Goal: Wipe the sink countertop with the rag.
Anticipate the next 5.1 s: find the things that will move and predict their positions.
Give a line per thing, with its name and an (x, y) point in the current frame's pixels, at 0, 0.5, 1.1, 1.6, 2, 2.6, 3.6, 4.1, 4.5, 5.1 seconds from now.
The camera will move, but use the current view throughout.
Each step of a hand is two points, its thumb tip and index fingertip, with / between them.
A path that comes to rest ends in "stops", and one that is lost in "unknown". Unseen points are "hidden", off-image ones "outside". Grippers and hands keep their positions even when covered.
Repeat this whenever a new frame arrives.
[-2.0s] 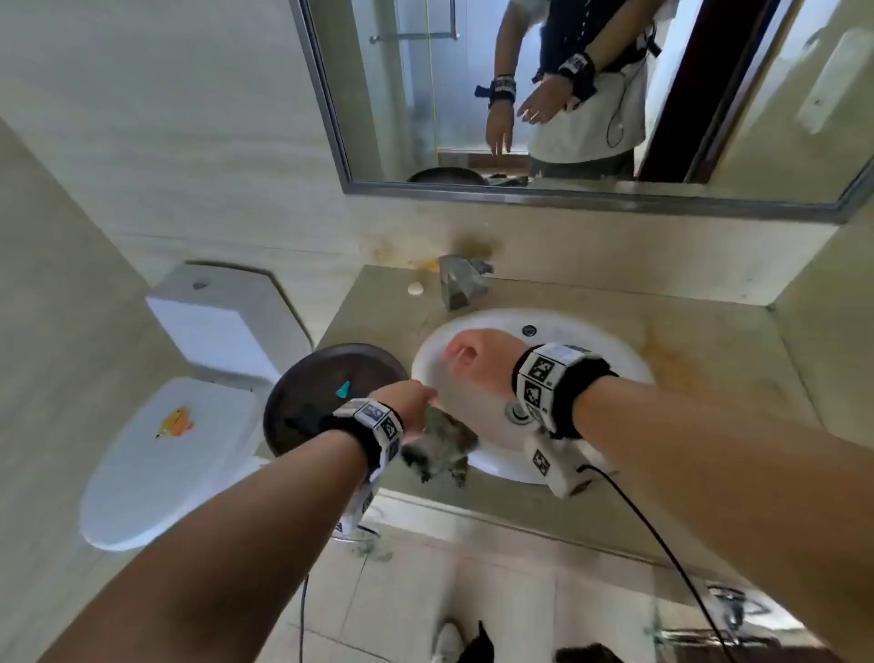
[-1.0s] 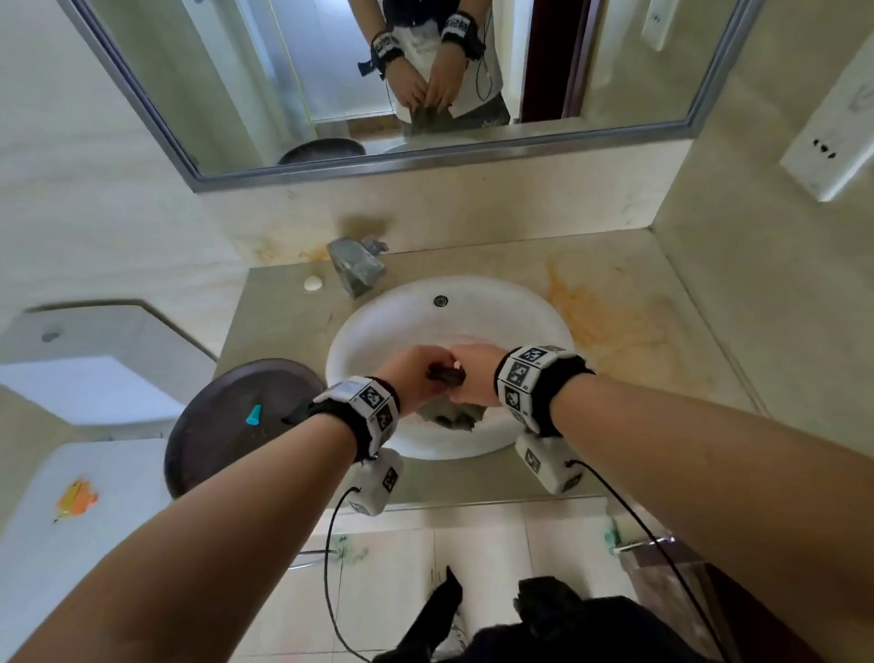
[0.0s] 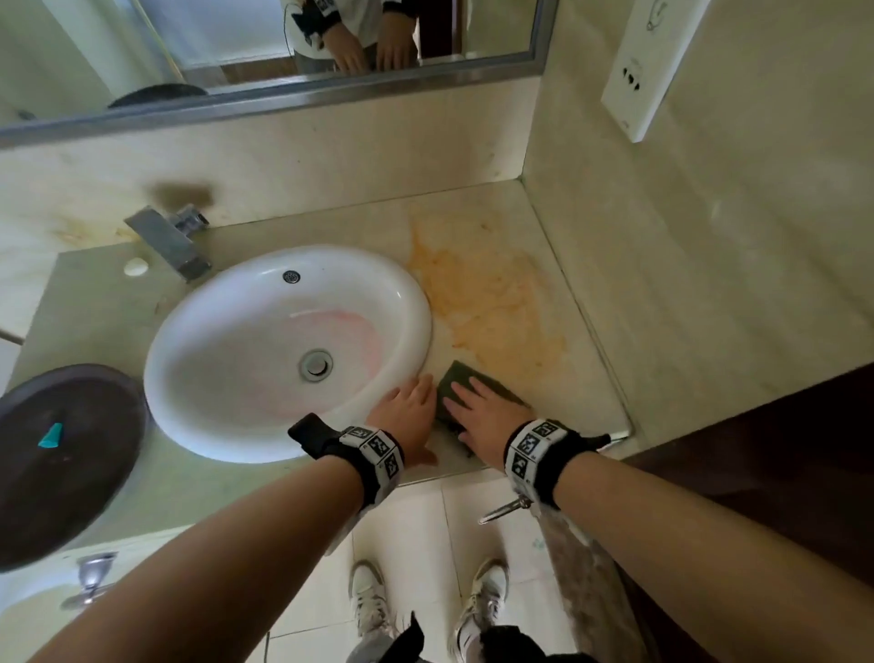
dark green rag: (472, 396) (561, 360) (523, 371) (547, 356) (517, 355) (516, 357) (476, 342) (478, 347) (466, 321) (478, 346)
left hand: (440, 457)/(433, 375) (452, 452)/(449, 365) (462, 434)/(452, 358) (454, 431)/(449, 358) (465, 415)/(455, 354) (472, 414)/(456, 349) (472, 405)/(449, 350) (468, 408)/(447, 348) (462, 416)/(443, 348) (468, 407)/(452, 349)
right hand: (459, 430)/(447, 389) (526, 385)/(547, 347) (482, 402)/(503, 361) (511, 375)/(531, 342) (493, 378)/(503, 343) (497, 373)/(501, 346) (458, 368)/(446, 335) (459, 372)/(448, 344) (457, 337)/(441, 316) (459, 363)/(450, 341)

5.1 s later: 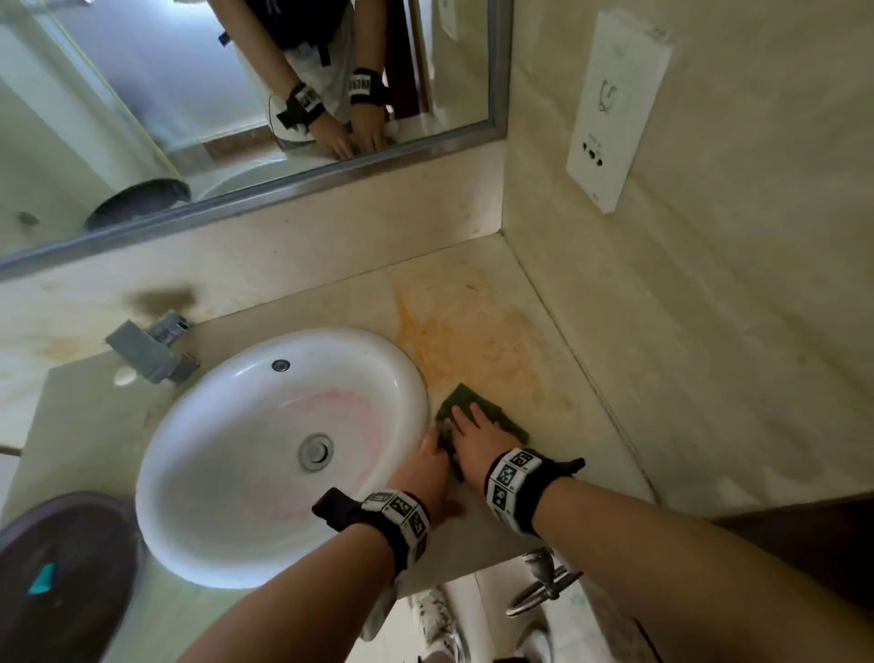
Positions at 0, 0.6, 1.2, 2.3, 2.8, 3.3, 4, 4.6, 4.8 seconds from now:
dark green rag: (478, 421) (456, 382) (456, 394) (484, 380) (484, 443) (527, 430) (485, 440) (506, 429) (479, 459)
left hand: (476, 495)/(451, 428) (464, 510)/(435, 422) (466, 503)/(441, 419) (464, 506)/(439, 426) (474, 498)/(447, 438) (466, 506)/(438, 425) (466, 506)/(439, 429) (467, 510)/(439, 429) (469, 493)/(448, 426)
right hand: (460, 445)/(449, 418) (441, 403)/(431, 383) (448, 415)/(434, 396) (476, 401)/(464, 375) (466, 480)/(458, 442) (506, 460)/(503, 420) (493, 411)/(479, 403) (482, 474)/(493, 416) (451, 508)/(457, 448)

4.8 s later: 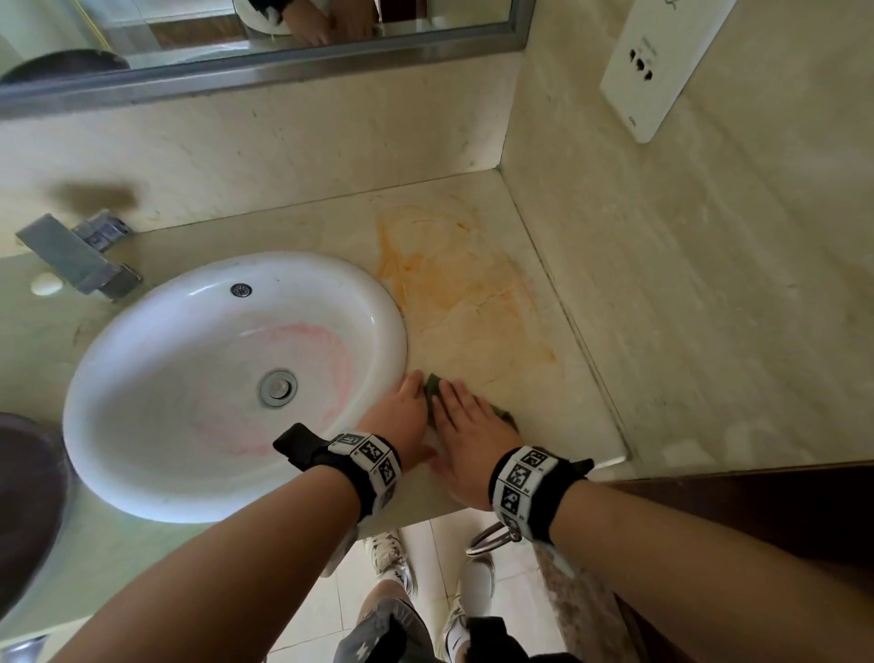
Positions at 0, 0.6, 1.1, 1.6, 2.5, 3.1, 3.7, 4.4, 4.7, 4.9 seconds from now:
dark green rag: (459, 405) (451, 395) (470, 380) (565, 358) (454, 362) (455, 389) (428, 345) (410, 298) (396, 275) (376, 255)
left hand: (446, 438)/(428, 369) (438, 432)/(426, 396) (439, 454)/(420, 369) (437, 458)/(417, 369) (441, 446)/(423, 368) (444, 378)/(447, 377) (432, 361)/(426, 356) (402, 298)/(400, 304) (394, 276)/(392, 283) (383, 256)/(372, 261)
right hand: (427, 451)/(437, 392) (418, 437)/(433, 381) (438, 420)/(462, 362) (515, 379)/(565, 348) (441, 405)/(454, 350) (461, 440)/(515, 356) (448, 431)/(504, 342) (425, 414)/(461, 315) stops

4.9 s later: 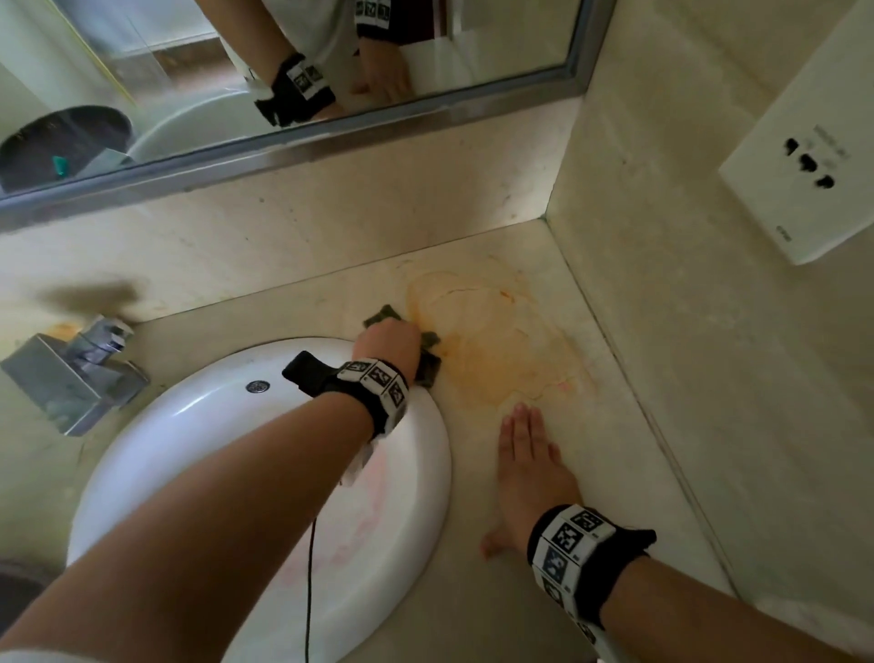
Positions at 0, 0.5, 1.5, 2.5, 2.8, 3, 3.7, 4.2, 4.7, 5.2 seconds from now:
dark green rag: (408, 343) (467, 406) (446, 346) (470, 363) (410, 333) (402, 321) (458, 371) (468, 377) (441, 364) (429, 346)
left hand: (417, 346)/(404, 348) (479, 426)/(471, 424) (443, 347)/(442, 356) (471, 366)/(467, 373) (403, 329)/(401, 338) (406, 320)/(398, 328) (449, 363)/(447, 366) (457, 377)/(452, 383) (426, 357)/(427, 352) (417, 344)/(411, 348)

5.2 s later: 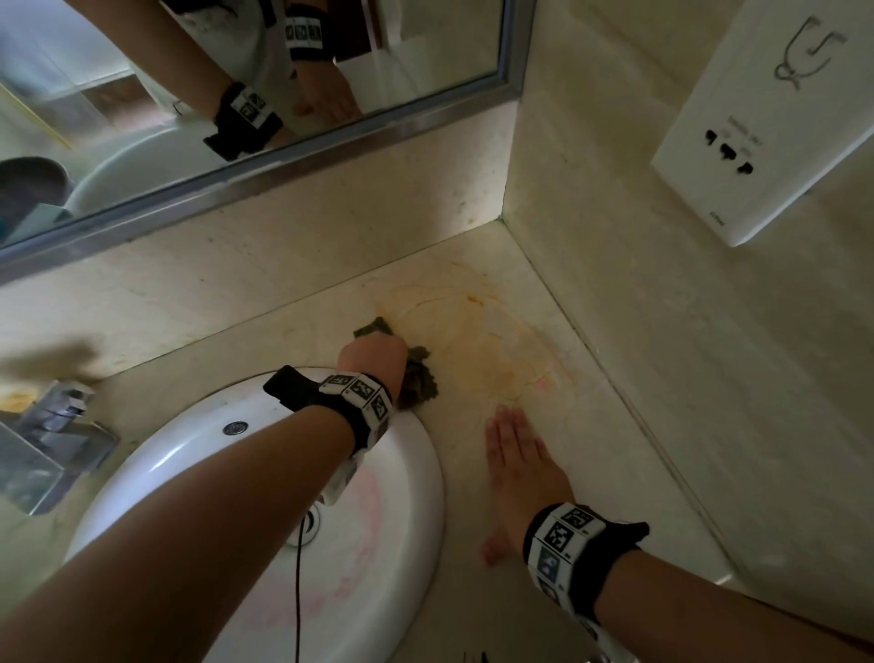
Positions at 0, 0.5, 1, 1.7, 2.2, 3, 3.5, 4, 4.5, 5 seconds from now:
dark green rag: (403, 362) (480, 423) (476, 457) (472, 455) (521, 396) (539, 430) (555, 386) (493, 435) (468, 405) (518, 337)
left hand: (391, 363)/(385, 367) (461, 442)/(480, 400) (427, 457)/(436, 451) (443, 447)/(446, 414) (456, 460)/(440, 400) (454, 472)/(437, 415) (456, 472)/(437, 414) (457, 465)/(442, 400) stops
right hand: (479, 551)/(495, 417) (469, 502)/(484, 428) (488, 464)/(466, 428) (478, 451)/(465, 402) (524, 377)/(530, 374) (545, 410)/(550, 406) (566, 380)/(569, 366) (484, 402)/(498, 413) (473, 389)/(471, 379) (521, 321)/(532, 311)

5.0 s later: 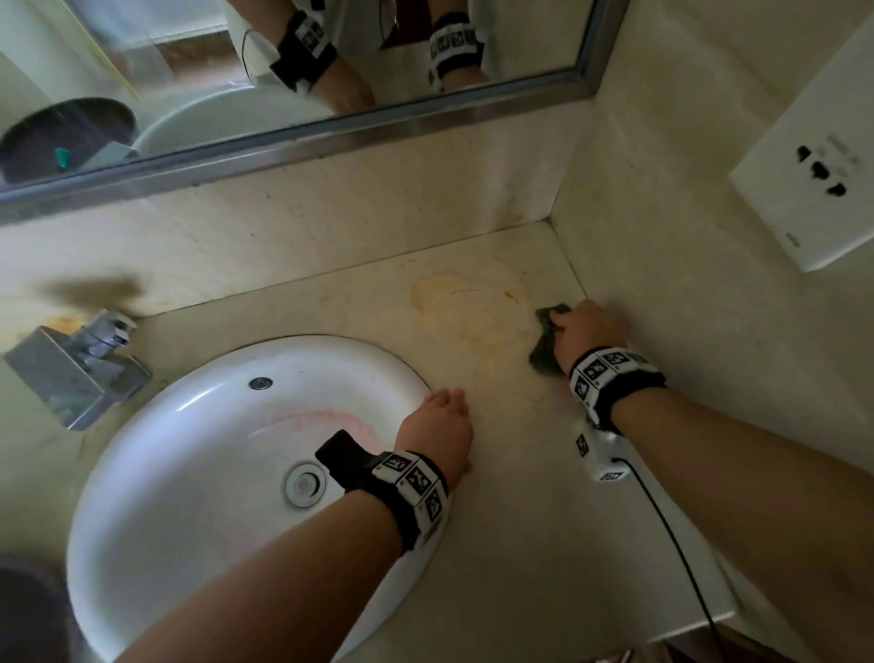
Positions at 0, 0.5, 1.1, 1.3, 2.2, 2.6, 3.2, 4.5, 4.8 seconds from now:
dark green rag: (549, 339) (497, 382) (530, 392) (515, 393) (460, 339) (457, 340) (409, 295) (513, 261) (466, 334)
left hand: (472, 448)/(466, 385) (472, 452)/(464, 387) (472, 457)/(459, 393) (470, 455)/(457, 400) (460, 397)/(409, 326) (445, 380)/(407, 335) (437, 371)/(389, 301) stops
right hand: (556, 323)/(568, 316) (513, 356)/(500, 348) (521, 377)/(535, 385) (512, 400)/(523, 378) (466, 348)/(457, 332) (466, 348)/(454, 335) (414, 294)/(413, 287) (519, 266)/(523, 261) (469, 332)/(483, 336)

